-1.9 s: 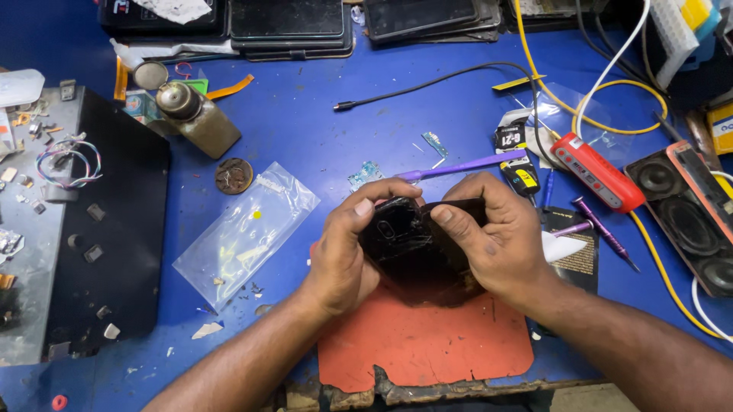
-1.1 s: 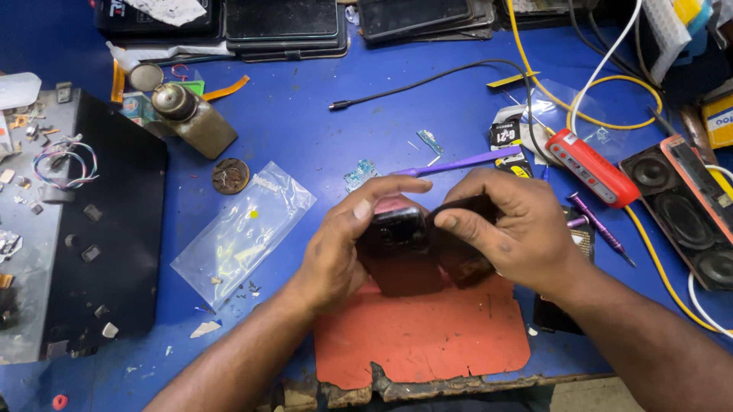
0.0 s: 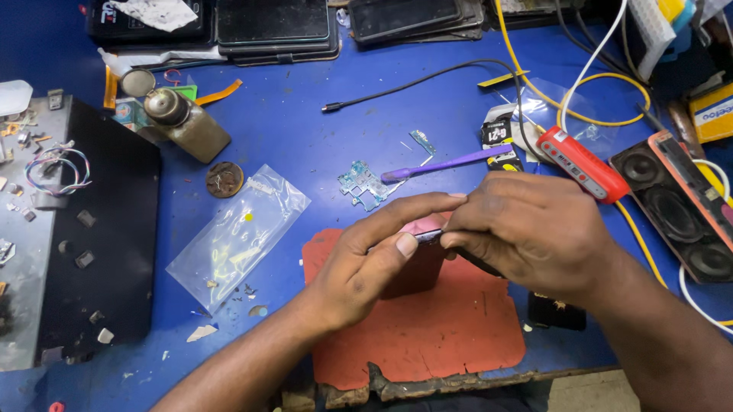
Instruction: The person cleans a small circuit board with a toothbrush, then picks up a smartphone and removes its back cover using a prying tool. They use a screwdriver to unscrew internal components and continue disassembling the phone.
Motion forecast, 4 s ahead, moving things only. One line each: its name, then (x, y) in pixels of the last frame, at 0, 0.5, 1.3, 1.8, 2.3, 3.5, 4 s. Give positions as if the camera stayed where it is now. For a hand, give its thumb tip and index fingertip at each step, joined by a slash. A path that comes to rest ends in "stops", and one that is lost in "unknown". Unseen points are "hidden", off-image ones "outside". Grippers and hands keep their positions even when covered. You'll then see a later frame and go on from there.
smartphone body: (417, 259) (412, 264) (416, 267) (432, 252) (445, 256) (437, 247) (380, 218)
cracked dark phone back cover: (417, 265) (412, 269) (416, 272) (432, 254) (445, 258) (437, 249) (380, 218)
black and gold PRO card: (479, 259) hidden hidden (475, 238) (461, 232) (470, 210) (463, 222)
left hand: (410, 240)/(449, 200) (381, 224)/(453, 189) (385, 228)/(446, 177) (403, 227)/(456, 227) (412, 236)/(461, 253) (404, 228)/(435, 206) (322, 187)/(405, 192)
right hand: (441, 241)/(453, 222) (445, 242)/(452, 222) (426, 244)/(432, 222) (443, 217)/(461, 200) (438, 220)/(454, 202) (464, 199)/(463, 187) (451, 195)/(440, 170)

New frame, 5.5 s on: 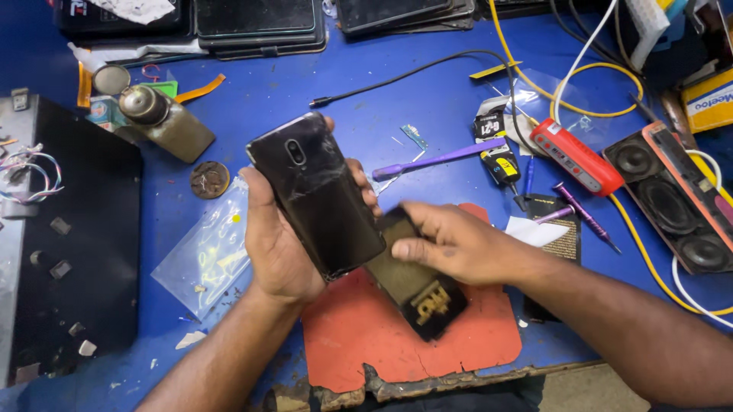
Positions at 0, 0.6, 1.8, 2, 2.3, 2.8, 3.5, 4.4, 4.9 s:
smartphone body: (317, 196) (306, 197) (304, 196) (303, 198) (304, 184) (353, 163) (394, 227) (384, 221) (403, 222)
cracked dark phone back cover: (317, 196) (306, 197) (304, 196) (303, 198) (304, 184) (353, 165) (392, 231) (382, 226) (401, 227)
black and gold PRO card: (412, 275) (404, 292) (386, 304) (388, 304) (406, 271) (480, 186) (480, 222) (461, 221) (470, 225)
left hand: (232, 171)/(326, 123) (225, 177)/(329, 165) (236, 181)/(322, 169) (242, 186)/(318, 170) (252, 191)/(287, 138) (304, 181)/(299, 143) (413, 253)/(401, 181) (386, 235)/(371, 193) (397, 240)/(394, 198)
right hand: (395, 252)/(382, 242) (375, 283)/(357, 206) (355, 289)/(348, 197) (355, 286)/(347, 200) (378, 255)/(371, 176) (453, 186)/(453, 119) (456, 235)/(433, 154) (439, 241)/(425, 154) (456, 248)/(423, 152)

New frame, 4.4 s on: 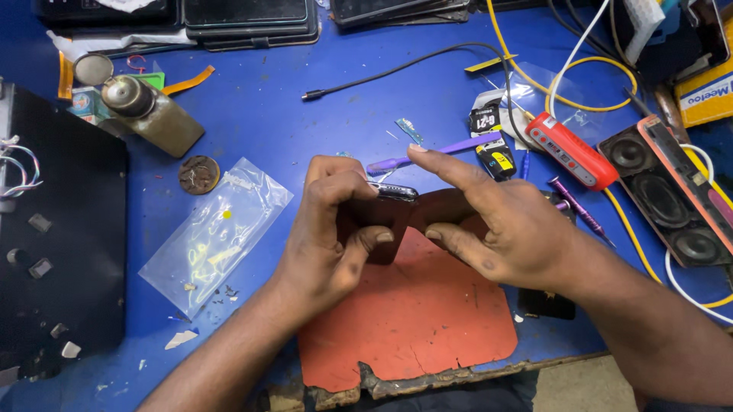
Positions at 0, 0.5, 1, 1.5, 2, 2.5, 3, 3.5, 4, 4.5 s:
smartphone body: (378, 217) (397, 218) (390, 217) (414, 223) (408, 221) (383, 215) (387, 218) (387, 219) (392, 220) (393, 220)
cracked dark phone back cover: (376, 222) (395, 223) (388, 221) (412, 226) (406, 225) (381, 219) (385, 223) stops
black and gold PRO card: (456, 217) (466, 221) (455, 220) (457, 233) (463, 237) (456, 235) (472, 270) (487, 280) (484, 291) (470, 273)
left hand: (379, 231)/(364, 188) (391, 237)/(388, 194) (390, 230)/(381, 182) (405, 238)/(424, 193) (400, 233)/(405, 189) (383, 225)/(372, 178) (383, 232)/(377, 187) (380, 235)/(374, 190) (383, 236)/(378, 190) (388, 240)/(376, 190)
right hand: (434, 238)/(420, 148) (451, 245)/(418, 146) (442, 242)/(417, 146) (466, 261)/(424, 146) (453, 261)/(418, 148) (436, 249)/(416, 140) (423, 249)/(426, 236) (428, 253)/(423, 237) (419, 265)/(421, 250) (418, 264)/(404, 245)

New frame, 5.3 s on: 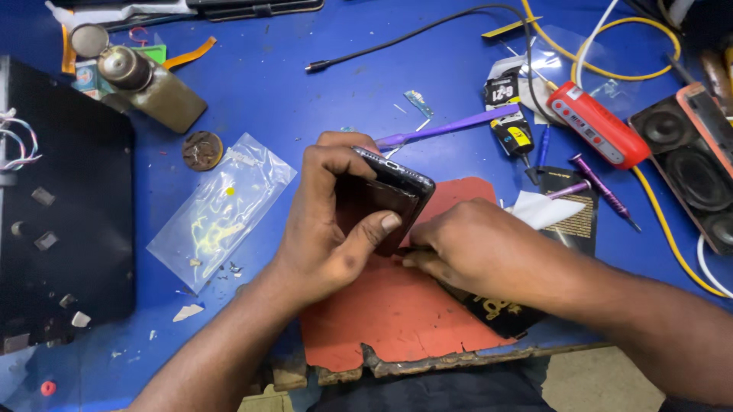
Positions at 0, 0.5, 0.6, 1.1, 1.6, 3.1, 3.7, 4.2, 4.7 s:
smartphone body: (387, 196) (384, 194) (389, 195) (380, 192) (390, 196) (383, 152) (359, 174) (366, 182) (368, 179)
cracked dark phone back cover: (383, 204) (378, 203) (381, 204) (373, 202) (381, 205) (383, 119) (358, 151) (365, 159) (369, 159)
black and gold PRO card: (481, 292) (464, 291) (466, 295) (472, 288) (452, 216) stops
left hand: (398, 216)/(362, 174) (387, 212)/(357, 175) (388, 212)/(358, 174) (381, 209)/(348, 172) (389, 215)/(360, 174) (377, 201)/(287, 81) (371, 199)/(287, 96) (370, 194)/(292, 92) (376, 201)/(300, 91)
right hand: (411, 267)/(415, 254) (401, 261)/(399, 248) (401, 263)/(403, 252) (407, 263)/(413, 251) (438, 179)/(431, 111) (458, 161)/(446, 77) (420, 201)/(421, 98) (427, 194)/(414, 135) (435, 215)/(409, 141)

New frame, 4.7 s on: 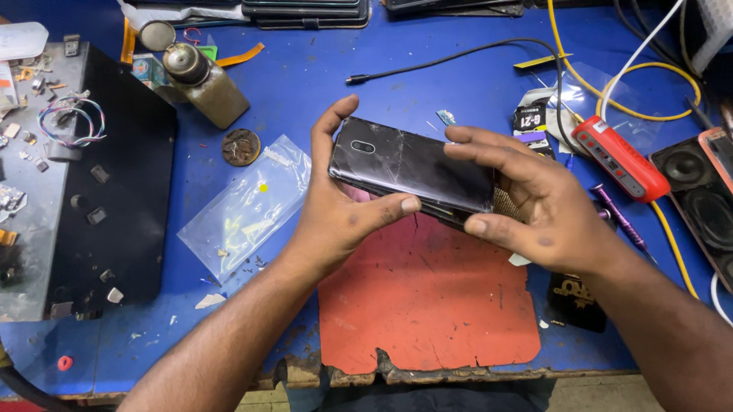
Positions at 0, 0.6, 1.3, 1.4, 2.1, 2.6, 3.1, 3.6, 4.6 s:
smartphone body: (410, 185) (417, 182) (405, 178) (405, 180) (406, 184) (402, 178) (360, 147) (384, 159) (428, 226)
cracked dark phone back cover: (412, 166) (419, 158) (418, 221) (420, 242) (422, 269) (425, 260) (475, 215) (506, 110) (439, 152)
left hand: (416, 206)/(352, 99) (419, 205)/(360, 104) (430, 233)/(369, 152) (430, 242)/(365, 162) (429, 240)/(364, 161) (425, 224)/(364, 166) (391, 177)/(325, 140) (396, 212)/(333, 133) (420, 262)/(418, 184)
right hand: (471, 224)/(452, 153) (462, 222)/(462, 152) (484, 213)/(492, 211) (487, 231)/(489, 240) (462, 253)/(474, 243) (459, 258)/(486, 242) (499, 221)/(531, 202) (527, 136)/(537, 117) (598, 158)/(619, 127)

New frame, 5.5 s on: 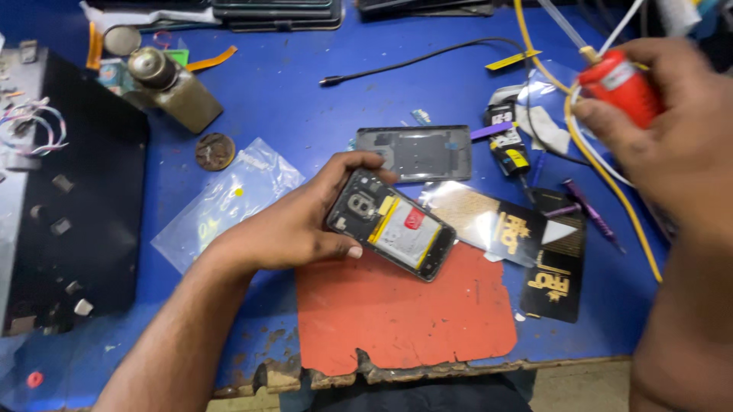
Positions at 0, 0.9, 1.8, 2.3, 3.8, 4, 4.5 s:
smartphone body: (391, 224) (402, 262) (412, 237) (413, 239) (408, 250) stops
red electric screwdriver: (628, 97) (500, 330) (465, 338) (465, 343) (465, 359) (465, 364) (468, 365)
left hand: (356, 253)/(385, 160) (398, 315)/(349, 259) (397, 338)/(395, 285) (399, 340)/(395, 288) (395, 347)/(397, 300) (394, 349)/(401, 302) (395, 347)/(403, 303)
right hand: (585, 113)/(630, 70) (476, 332)/(483, 279) (455, 350)/(464, 304) (456, 355)/(466, 307) (457, 371)/(470, 322) stops

